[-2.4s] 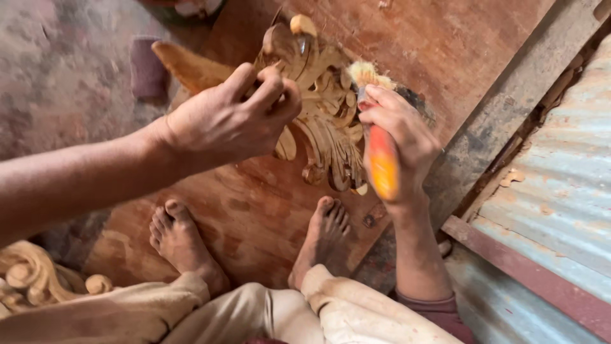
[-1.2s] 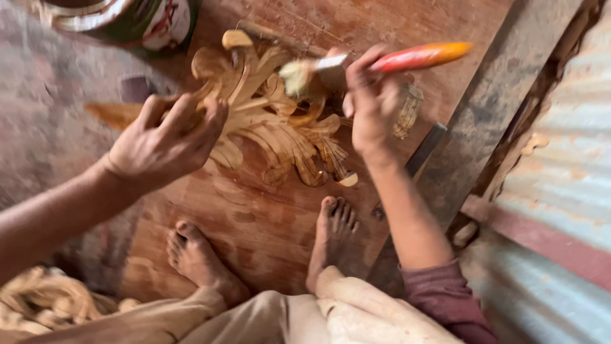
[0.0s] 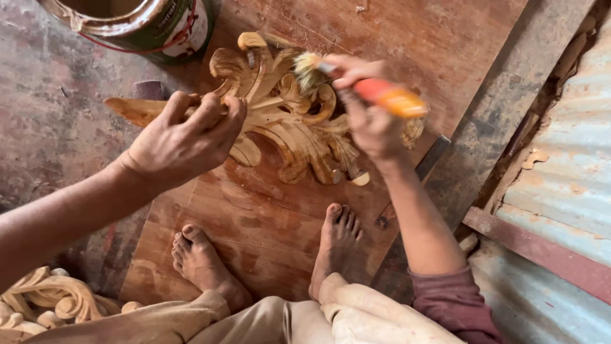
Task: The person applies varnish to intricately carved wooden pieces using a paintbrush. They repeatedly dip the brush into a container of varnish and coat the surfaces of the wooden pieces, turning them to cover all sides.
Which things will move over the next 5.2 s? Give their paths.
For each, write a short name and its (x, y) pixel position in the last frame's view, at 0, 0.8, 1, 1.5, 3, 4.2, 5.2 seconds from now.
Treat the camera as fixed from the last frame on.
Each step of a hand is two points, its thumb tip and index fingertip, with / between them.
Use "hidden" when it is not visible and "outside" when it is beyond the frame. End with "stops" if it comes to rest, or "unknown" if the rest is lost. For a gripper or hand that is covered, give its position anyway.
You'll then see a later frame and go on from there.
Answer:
carved wooden leaf ornament: (267, 115) (269, 111) (269, 111) (270, 108) (271, 111) (280, 112) (272, 104)
paintbrush with red and orange handle: (361, 86) (356, 72) (339, 76) (385, 57) (388, 79) (346, 39) (366, 68)
left hand: (221, 115)/(229, 102) (222, 117)/(230, 102) (224, 116)/(230, 103) (220, 126)/(228, 108) (225, 119)/(219, 111) (226, 94)/(232, 90) (226, 93)/(233, 93)
right hand: (342, 84)/(343, 83) (345, 78)/(348, 76) (334, 75)/(335, 77) (356, 55)/(366, 55) (352, 59)/(357, 58) (313, 38)/(316, 36) (320, 48)/(331, 45)

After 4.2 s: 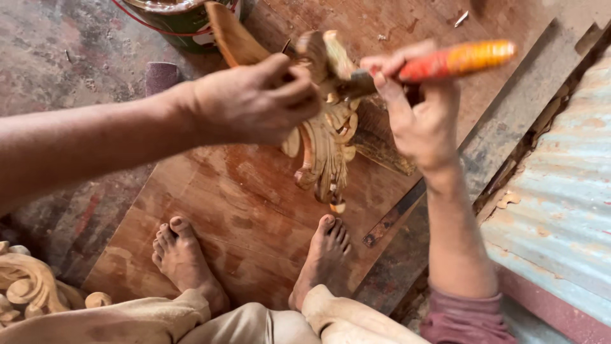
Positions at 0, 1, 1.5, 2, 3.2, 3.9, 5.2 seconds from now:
carved wooden leaf ornament: (320, 119) (319, 112) (249, 158) (224, 141) (219, 151) (236, 147) (343, 89)
paintbrush with red and orange handle: (415, 70) (426, 99) outside outside outside (443, 66) (440, 157)
left hand: (270, 92)/(280, 90) (278, 92)/(285, 94) (171, 157)/(206, 140) (191, 210)/(191, 191) (195, 210)/(199, 198) (175, 222)/(183, 197) (299, 131)/(295, 128)
right hand: (383, 62)/(388, 60) (387, 72)/(399, 71) (340, 17)/outside outside outside (480, 56)/(468, 74) (424, 149)/(441, 148)

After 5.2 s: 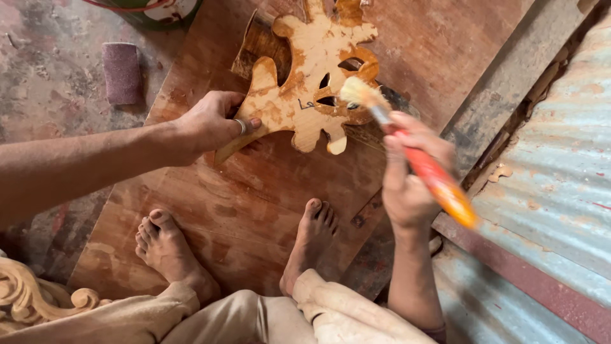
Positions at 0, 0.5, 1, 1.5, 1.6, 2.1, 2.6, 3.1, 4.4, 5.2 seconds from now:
carved wooden leaf ornament: (305, 76) (303, 80) (286, 92) (278, 98) (280, 98) (280, 100) (275, 102) (289, 98) (296, 94) (248, 58)
paintbrush with red and orange handle: (406, 148) (440, 145) (579, 255) (368, 122) (411, 137) (417, 150) (340, 129) (458, 145) (422, 163) (413, 174)
left hand: (261, 127)/(258, 122) (262, 126)/(263, 123) (222, 107)/(260, 84) (221, 133)/(248, 111) (219, 135)/(243, 113) (216, 131)/(245, 113) (212, 140)/(260, 122) (209, 131)/(259, 109) (227, 116)/(245, 135) (216, 143)/(213, 155)
right hand: (390, 140)/(407, 139) (434, 143)/(450, 143) outside (347, 109)/(359, 104) (384, 127)/(402, 122) (375, 118)/(391, 115) (350, 126)/(349, 123) (433, 137)/(443, 134) (394, 148)/(406, 146) (383, 147)/(382, 142)

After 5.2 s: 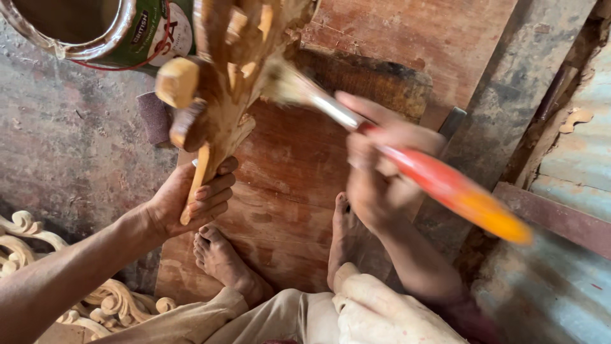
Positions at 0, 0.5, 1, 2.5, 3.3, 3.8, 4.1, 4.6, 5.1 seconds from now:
carved wooden leaf ornament: (227, 72) (212, 82) (231, 80) (244, 88) (258, 87) (228, 80) (254, 86) (257, 86) (255, 81)
paintbrush with red and orange handle: (391, 153) (321, 113) (434, 135) (494, 123) (505, 125) (427, 132) (358, 128) (340, 115) (393, 117)
left hand: (220, 158)/(217, 171) (222, 160)/(219, 173) (223, 160)/(220, 178) (200, 179)/(219, 188) (202, 147)/(203, 182) (197, 155)/(202, 186) (214, 163)/(216, 204) (228, 175)/(221, 206) (224, 174)/(220, 205)
right hand: (346, 130)/(348, 124) (306, 111)/(315, 105) (398, 127)/(414, 118) (489, 123)/(499, 121) (514, 132)/(527, 132) (406, 124)/(408, 120) (333, 123)/(336, 120) (336, 110)/(337, 107) (373, 117)/(379, 109)

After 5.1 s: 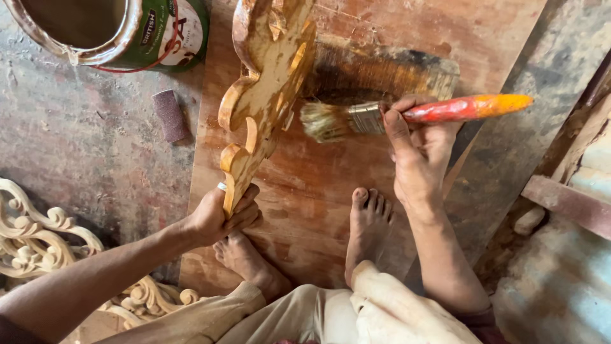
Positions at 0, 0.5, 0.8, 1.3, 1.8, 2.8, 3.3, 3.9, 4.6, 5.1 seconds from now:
carved wooden leaf ornament: (267, 81) (268, 80) (268, 82) (264, 88) (253, 88) (246, 90) (248, 92) (252, 91) (337, 117) (303, 99)
paintbrush with red and orange handle: (411, 115) (351, 164) (328, 169) (348, 185) (353, 186) (324, 212) (359, 205) (326, 107) (518, 158) (557, 165)
left hand: (241, 175)/(237, 205) (240, 176)/(237, 205) (239, 175)/(235, 205) (239, 177)/(235, 205) (239, 178)/(231, 205) (236, 170)/(220, 202) (236, 171)/(224, 205) (239, 180)/(230, 209) (245, 169)/(242, 207) (245, 158)/(218, 160)
right hand: (389, 116)/(395, 107) (334, 154)/(340, 152) (316, 173)/(317, 164) (330, 180)/(342, 174) (337, 179)/(346, 177) (310, 207)/(313, 203) (343, 197)/(359, 192) (302, 97)/(312, 89) (502, 144)/(518, 140) (554, 154)/(562, 154)

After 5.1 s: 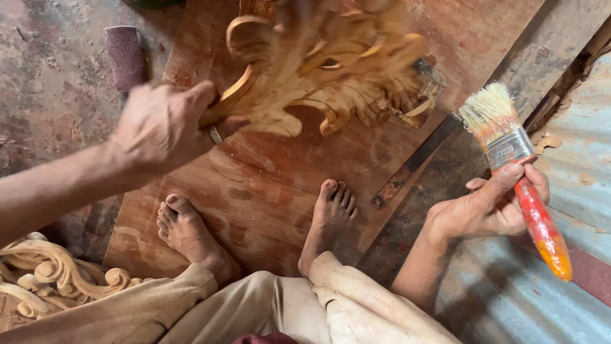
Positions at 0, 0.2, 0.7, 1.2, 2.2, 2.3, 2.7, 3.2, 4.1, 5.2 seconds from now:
carved wooden leaf ornament: (310, 72) (351, 77) (356, 82) (310, 70) (313, 75) (314, 73) (315, 74) (319, 69) (313, 83) (322, 68)
paintbrush with red and orange handle: (518, 177) (519, 179) (517, 179) (529, 161) (429, 37) (458, 67) (453, 89) (531, 108) (345, 122) (420, 153)
left hand: (235, 123)/(199, 120) (242, 118)/(209, 96) (239, 107)/(204, 91) (248, 113)/(232, 116) (250, 130)/(234, 124) (248, 132)/(235, 125) (250, 137)/(240, 133) (246, 139)/(233, 134) (253, 148)/(238, 143) (255, 144)/(243, 134)
right hand: (519, 168)/(523, 168) (520, 170)/(523, 171) (523, 169)/(520, 170) (513, 153)/(523, 146) (415, 41)/(416, 32) (423, 61)/(425, 58) (430, 79)/(431, 78) (507, 101)/(515, 99) (339, 111)/(333, 107) (398, 136)/(411, 132)

